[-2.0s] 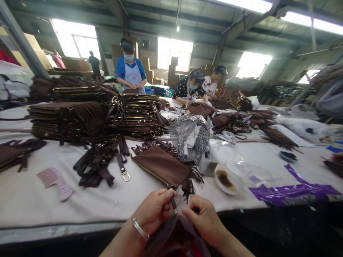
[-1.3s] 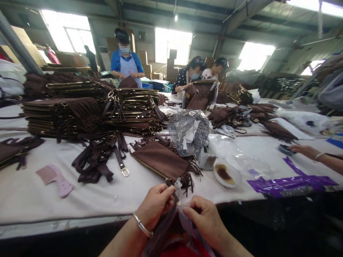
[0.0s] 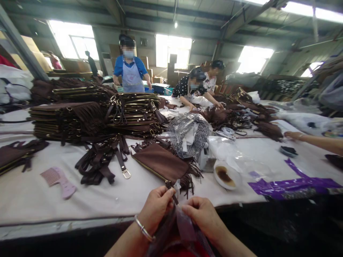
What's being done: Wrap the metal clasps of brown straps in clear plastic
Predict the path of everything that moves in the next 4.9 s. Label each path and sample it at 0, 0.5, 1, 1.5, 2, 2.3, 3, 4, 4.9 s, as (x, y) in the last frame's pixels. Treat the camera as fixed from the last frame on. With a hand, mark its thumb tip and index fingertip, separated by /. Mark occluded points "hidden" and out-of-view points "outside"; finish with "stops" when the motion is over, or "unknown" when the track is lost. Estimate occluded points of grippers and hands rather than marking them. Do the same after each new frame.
brown strap with metal clasp: (174, 197) (172, 198) (170, 196) (169, 196) (170, 198) (169, 196) (170, 198) (160, 206) (159, 200)
small clear plastic wrap: (181, 210) (179, 210) (177, 210) (177, 210) (177, 210) (176, 209) (176, 211) (158, 217) (157, 195)
brown fringed pouch: (164, 163) (164, 163) (164, 163) (164, 163) (164, 163) (164, 163) (164, 163) (160, 169) (160, 168)
left hand: (176, 188)/(172, 198) (174, 191)/(172, 198) (169, 191)/(171, 194) (168, 191)/(170, 195) (170, 193)/(171, 197) (169, 192)/(171, 195) (171, 193)/(172, 197) (156, 207)/(155, 217) (157, 197)/(158, 199)
right hand: (183, 208)/(185, 215) (180, 208)/(183, 214) (179, 208)/(182, 215) (178, 208)/(182, 216) (177, 207)/(182, 215) (177, 209)/(183, 216) (177, 208)/(180, 218) (163, 202)/(160, 198) (165, 194)/(161, 197)

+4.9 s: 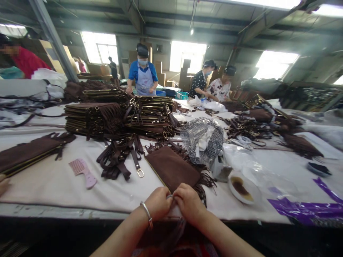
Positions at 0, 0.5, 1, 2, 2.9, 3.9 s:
brown strap with metal clasp: (173, 202) (177, 204) (178, 210) (175, 213) (179, 211) (173, 219)
small clear plastic wrap: (170, 197) (168, 201) (166, 218) (166, 209) (168, 210) (170, 212)
left hand: (171, 199)/(171, 202) (169, 194)/(167, 205) (175, 211)/(175, 216) (168, 210)/(171, 216) (169, 208)/(172, 218) (174, 207)/(171, 220)
right hand: (178, 197)/(174, 200) (180, 206)/(175, 198) (181, 209)/(175, 204) (178, 203)/(175, 206) (178, 214)/(174, 211) (174, 210)/(175, 215)

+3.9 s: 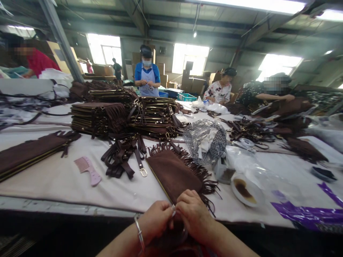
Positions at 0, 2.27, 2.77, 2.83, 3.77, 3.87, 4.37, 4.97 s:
brown strap with metal clasp: (177, 218) (178, 219) (174, 227) (173, 227) (174, 227) (174, 228) (176, 232) (176, 235)
small clear plastic wrap: (174, 211) (174, 212) (170, 215) (170, 215) (170, 218) (170, 220) (174, 224) (174, 225)
brown fringed pouch: (176, 173) (177, 179) (176, 178) (176, 178) (174, 180) stops
left hand: (177, 207)/(174, 219) (175, 208)/(172, 226) (171, 217)/(171, 228) (170, 219)/(171, 228) (167, 220)/(169, 228) (168, 221)/(169, 228) (177, 222)/(173, 236) (177, 224)/(176, 238)
right hand: (178, 209)/(179, 214) (235, 177)/(234, 182) (175, 217)/(177, 228) (174, 216)/(177, 227) (177, 223)/(173, 213) (178, 226)/(177, 208) (182, 231)/(178, 213) (179, 231)/(176, 215)

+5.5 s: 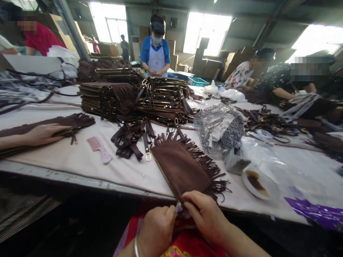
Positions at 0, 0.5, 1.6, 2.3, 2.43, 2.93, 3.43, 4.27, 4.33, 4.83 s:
brown strap with metal clasp: (181, 213) (178, 215) (184, 211) (180, 210) (180, 210) (181, 212) (181, 210) (183, 209) (184, 208) (188, 210)
small clear plastic wrap: (178, 208) (175, 211) (192, 197) (189, 196) (189, 199) (192, 223) (194, 223) (179, 231) (177, 230) (198, 211)
left hand: (174, 220)/(176, 220) (173, 216)/(169, 223) (179, 207)/(181, 214) (175, 213)/(175, 220) (174, 210)/(175, 217) (180, 211)/(178, 214) (178, 203)/(180, 207) (186, 211)/(185, 218) (186, 211)/(188, 219) (192, 207)/(187, 216)
right hand: (188, 205)/(182, 204) (174, 194)/(179, 200) (187, 202)/(185, 204) (184, 200)/(185, 206) (185, 204)/(183, 206) (188, 218)/(181, 216) (191, 216)/(184, 212) (190, 226)/(180, 218) (192, 225)/(182, 215) (211, 216)/(205, 213)

